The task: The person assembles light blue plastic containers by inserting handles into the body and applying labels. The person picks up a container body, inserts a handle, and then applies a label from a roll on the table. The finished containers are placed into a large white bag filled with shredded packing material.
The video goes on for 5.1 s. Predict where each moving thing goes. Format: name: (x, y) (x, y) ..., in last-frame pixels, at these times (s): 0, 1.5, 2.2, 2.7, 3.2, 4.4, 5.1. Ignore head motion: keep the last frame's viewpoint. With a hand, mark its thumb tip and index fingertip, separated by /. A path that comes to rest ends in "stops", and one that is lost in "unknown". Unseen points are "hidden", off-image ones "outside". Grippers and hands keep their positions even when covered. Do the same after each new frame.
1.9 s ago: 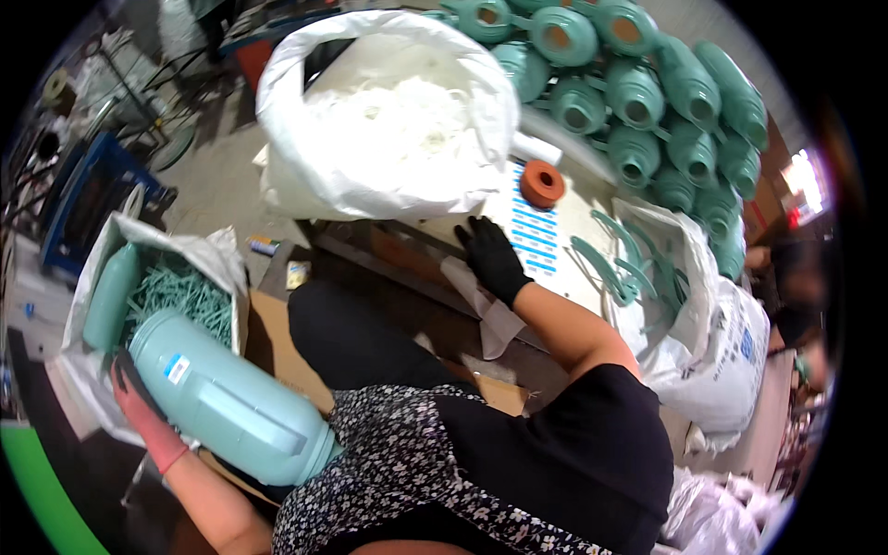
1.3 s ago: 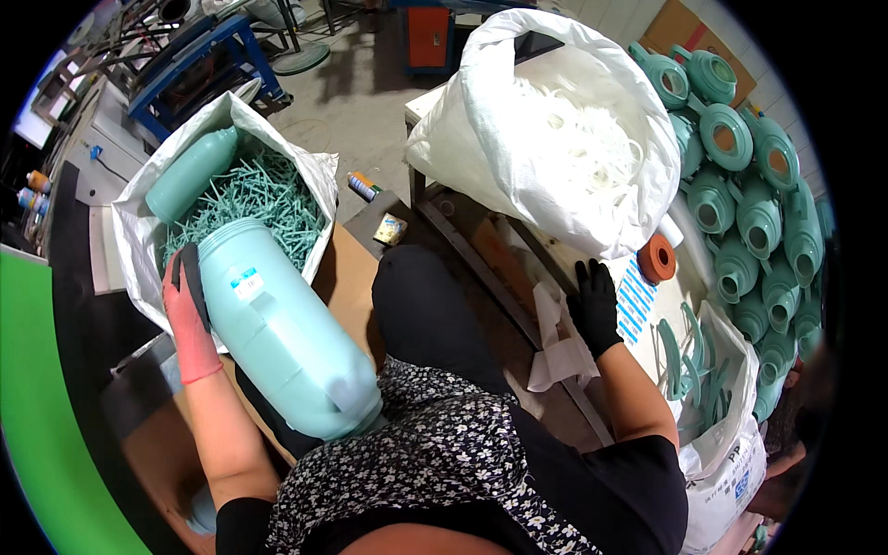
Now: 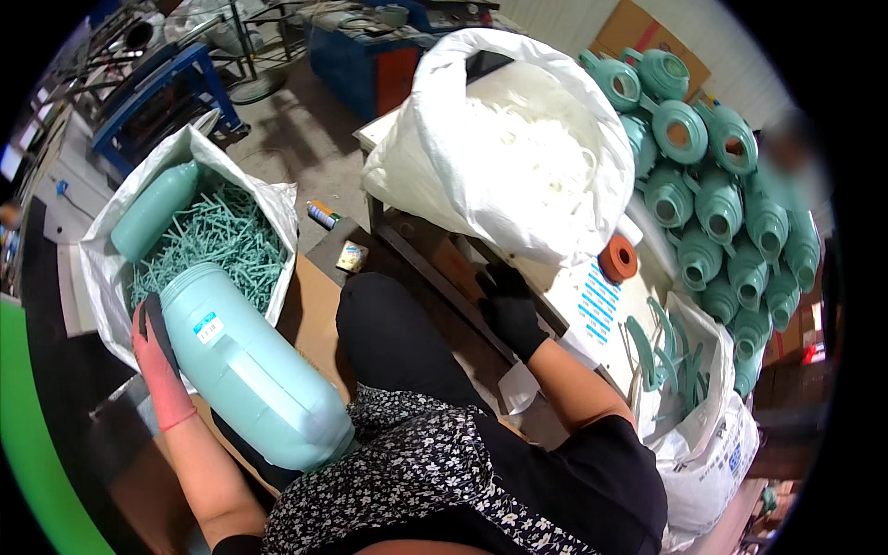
light blue thermos body with label: (257, 369) (252, 380) (251, 379) (251, 376) (250, 376) (221, 325) (230, 315)
left hand: (149, 305)/(154, 294) (147, 321)/(155, 316) (144, 320)/(152, 314) (145, 318)/(152, 311) (145, 319)/(153, 312) (141, 264)/(147, 262) (151, 253)/(156, 251)
right hand: (485, 303)/(480, 275) (486, 276)/(482, 253) (488, 274)/(483, 253) (494, 268)/(489, 246) (504, 256)/(507, 235) (520, 267)/(527, 245) (502, 271)/(505, 253)

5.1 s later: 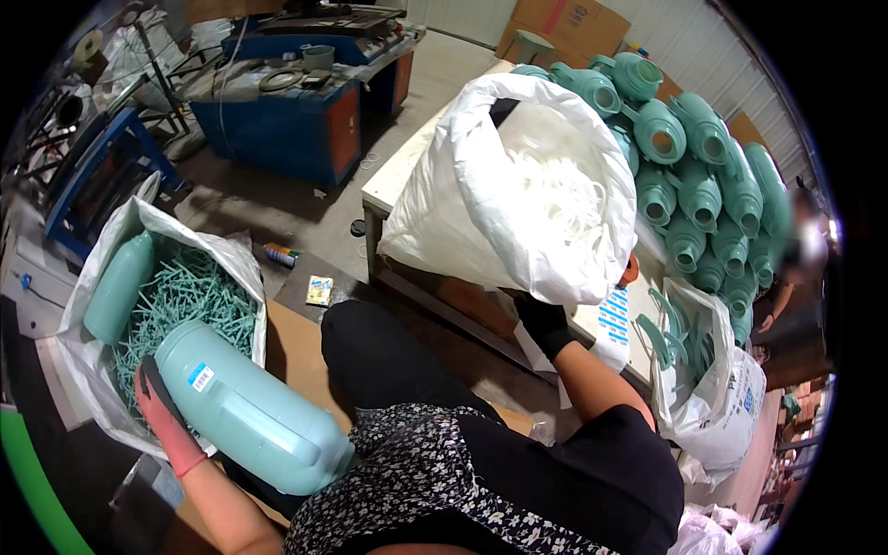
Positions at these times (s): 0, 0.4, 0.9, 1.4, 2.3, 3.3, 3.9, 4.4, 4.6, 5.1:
light blue thermos body with label: (253, 409) (254, 416) (247, 433) (234, 422) (280, 380) (309, 416) (327, 448) (328, 446) (316, 452) (309, 458)
curved light blue plastic handle: hidden hidden hidden hidden hidden (658, 341) (652, 302) (645, 272) (653, 268) (659, 225)
left hand: (144, 364)/(147, 357) (141, 374)/(145, 365) (134, 408)/(133, 398) (107, 378)/(109, 371) (151, 380)/(142, 358) (252, 429)/(199, 364) (274, 474)/(197, 405) (288, 491)/(227, 411) (276, 495)/(204, 425) (278, 505)/(208, 437)
right hand: (515, 298)/(514, 280) (458, 318)/(453, 299) (422, 312)/(411, 294) (360, 402)/(329, 382) (375, 367)/(364, 336) (591, 288)/(587, 280) (629, 310)/(643, 285) (635, 285)/(647, 278) (635, 283)/(643, 282) (638, 274)/(641, 271)

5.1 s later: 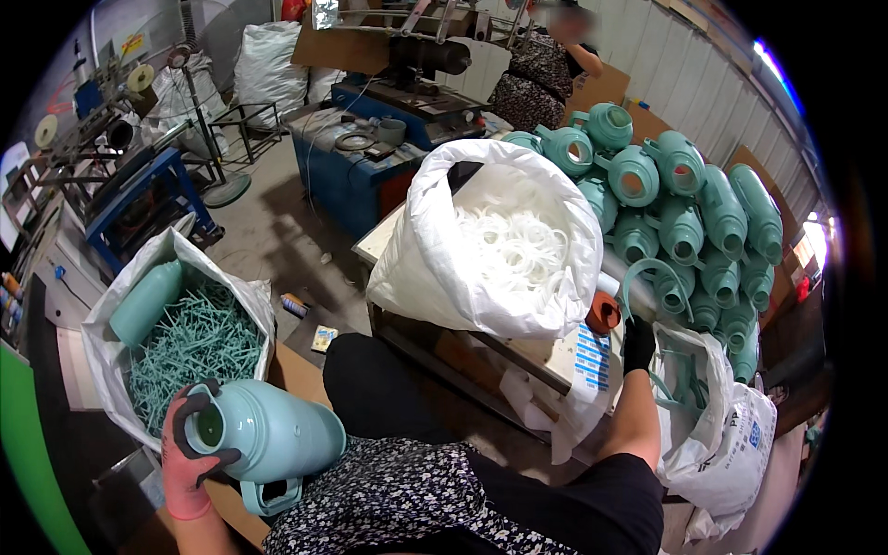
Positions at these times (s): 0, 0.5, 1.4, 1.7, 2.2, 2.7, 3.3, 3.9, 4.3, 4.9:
light blue thermos body with label: (272, 434) (261, 423) (272, 435) (294, 419) (307, 418) (293, 422) (286, 378) (702, 122) (755, 150) (730, 153)
curved light blue plastic handle: (641, 266) (414, 167) (189, 326) (208, 308) (201, 337) (222, 306) hidden hidden hidden hidden
left hand: (238, 464)/(202, 397) (249, 462)/(184, 414) (291, 473)/(234, 435) (223, 420)/(180, 392) (244, 403)/(251, 390) (222, 378)/(207, 357) (213, 402)/(225, 384) (196, 343)/(201, 321) (193, 372)/(191, 361) (199, 374)/(194, 367)
right hand: (631, 322)/(635, 319) (492, 246)/(487, 223) (267, 365)/(252, 365) (293, 358)/(286, 364) (318, 360)/(309, 355) (301, 446)/(276, 393) (339, 397)/(313, 319) (720, 186)/(735, 198) (745, 177)/(765, 193) (730, 162)/(753, 163)

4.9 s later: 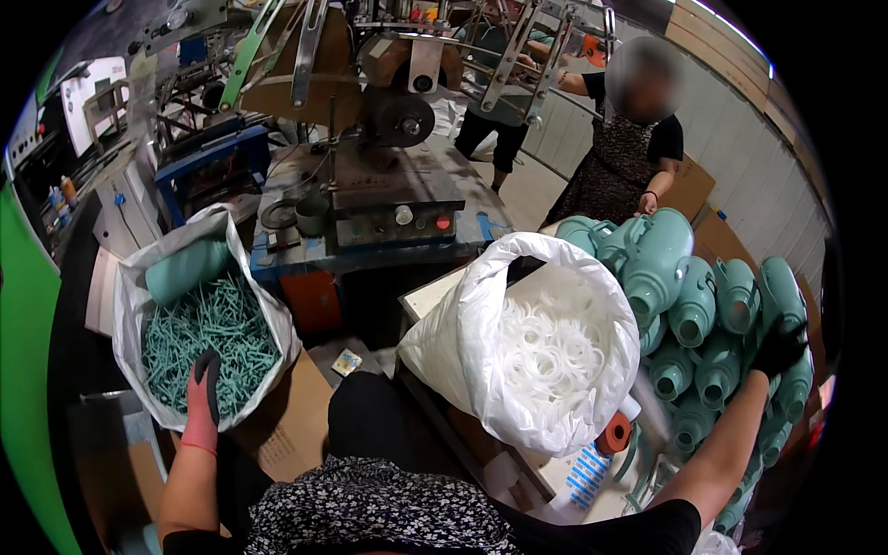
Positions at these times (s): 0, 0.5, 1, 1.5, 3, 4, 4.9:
left hand: (212, 363)/(210, 354) (213, 401)/(205, 385) (201, 442)/(184, 421) (199, 439)/(183, 420) (203, 438)/(191, 421) stops
right hand: (779, 310)/(801, 316) (444, 166)/(450, 130) (381, 225)/(388, 222) (365, 176)/(359, 184) (390, 250)/(396, 248) (372, 243)/(376, 242) (348, 301)/(351, 298)

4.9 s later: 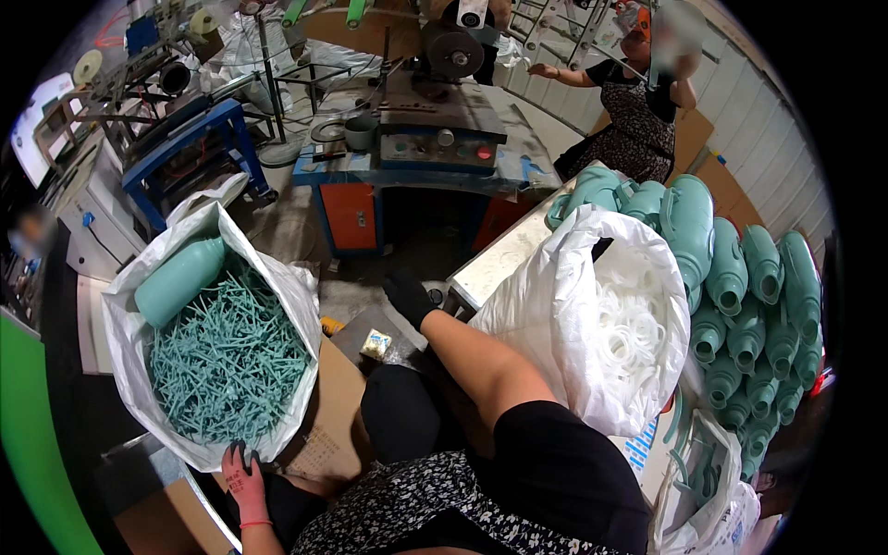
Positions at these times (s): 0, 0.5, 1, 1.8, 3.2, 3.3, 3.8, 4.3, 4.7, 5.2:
left hand: (252, 461)/(237, 448) (254, 458)/(240, 445) (260, 459)/(244, 450) (253, 486)/(234, 472) (257, 465)/(244, 452) (254, 469)/(241, 456) (252, 473)/(232, 461) outside outside outside
right hand: (382, 284)/(383, 279) (353, 343)/(353, 334) (359, 352)/(356, 340) (304, 363)/(315, 335) (419, 279)/(423, 271) (408, 281)/(411, 276) (367, 376)/(359, 358) (375, 361)/(366, 347) (363, 400)/(352, 387) (346, 425)/(329, 416)

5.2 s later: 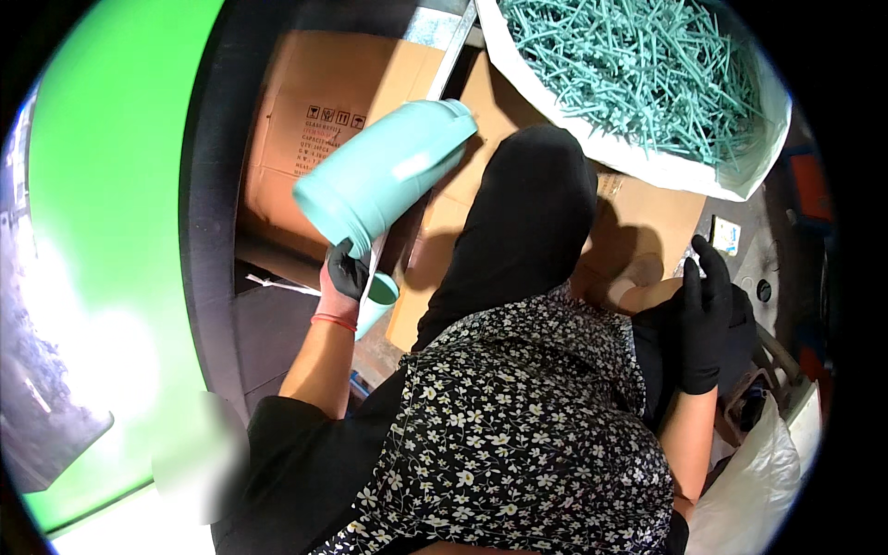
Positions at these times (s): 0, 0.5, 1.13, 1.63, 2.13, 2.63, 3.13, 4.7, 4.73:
light blue thermos body with sprue: (384, 169) (283, 239) (332, 90) (264, 233) (376, 83) (337, 197) (618, 214) (707, 430) (705, 437)
light blue thermos body: hidden hidden hidden (285, 57) (431, 58) (400, 55) stops
left hand: (344, 243)/(346, 227) (300, 265)/(304, 254) (319, 126)/(316, 119) (259, 255)/(260, 247) (340, 124)/(349, 121) (355, 247)/(365, 243) (369, 117)/(410, 92) (527, 308)/(577, 301) (527, 315)/(580, 302)
right hand: (688, 274)/(694, 245) (669, 271)/(672, 245) (661, 267)/(664, 249) (654, 266)/(656, 247) (664, 295)/(668, 273) (637, 246)/(637, 222) (798, 300)/(811, 263) (756, 448)/(758, 424) (751, 446)/(758, 420)

